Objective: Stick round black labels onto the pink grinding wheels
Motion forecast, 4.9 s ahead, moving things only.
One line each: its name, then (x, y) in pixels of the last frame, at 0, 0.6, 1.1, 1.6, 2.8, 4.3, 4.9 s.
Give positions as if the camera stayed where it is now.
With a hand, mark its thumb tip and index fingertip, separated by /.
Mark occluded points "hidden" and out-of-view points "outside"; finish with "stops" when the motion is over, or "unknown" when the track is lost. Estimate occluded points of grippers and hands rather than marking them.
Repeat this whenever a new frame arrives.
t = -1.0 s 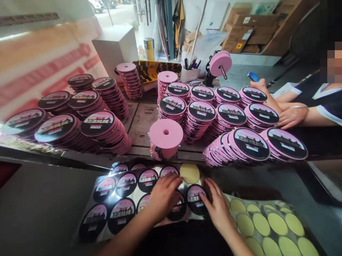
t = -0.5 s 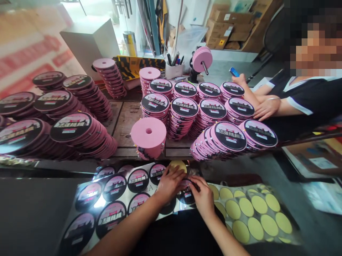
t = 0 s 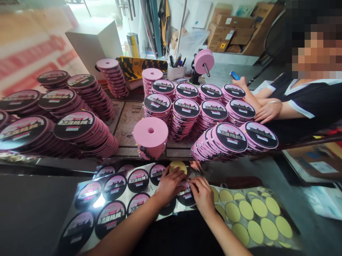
round black printed label: (186, 194) (185, 195) (162, 143) (149, 172) (164, 193) (172, 174) (175, 152)
pink grinding wheel: (151, 132) (151, 132) (151, 132) (155, 175) (166, 189) (173, 175) (175, 154)
left hand: (186, 189)/(187, 176) (186, 186)/(187, 176) (131, 164)/(130, 153) (132, 181)/(129, 160) (156, 211)/(152, 176) (158, 186)/(151, 168) (168, 186)/(175, 175)
right hand: (192, 183)/(188, 185) (191, 186)/(188, 187) (172, 139)/(178, 135) (156, 160)/(162, 154) (172, 185)/(176, 182) (179, 176)/(179, 170) (194, 174)/(195, 167)

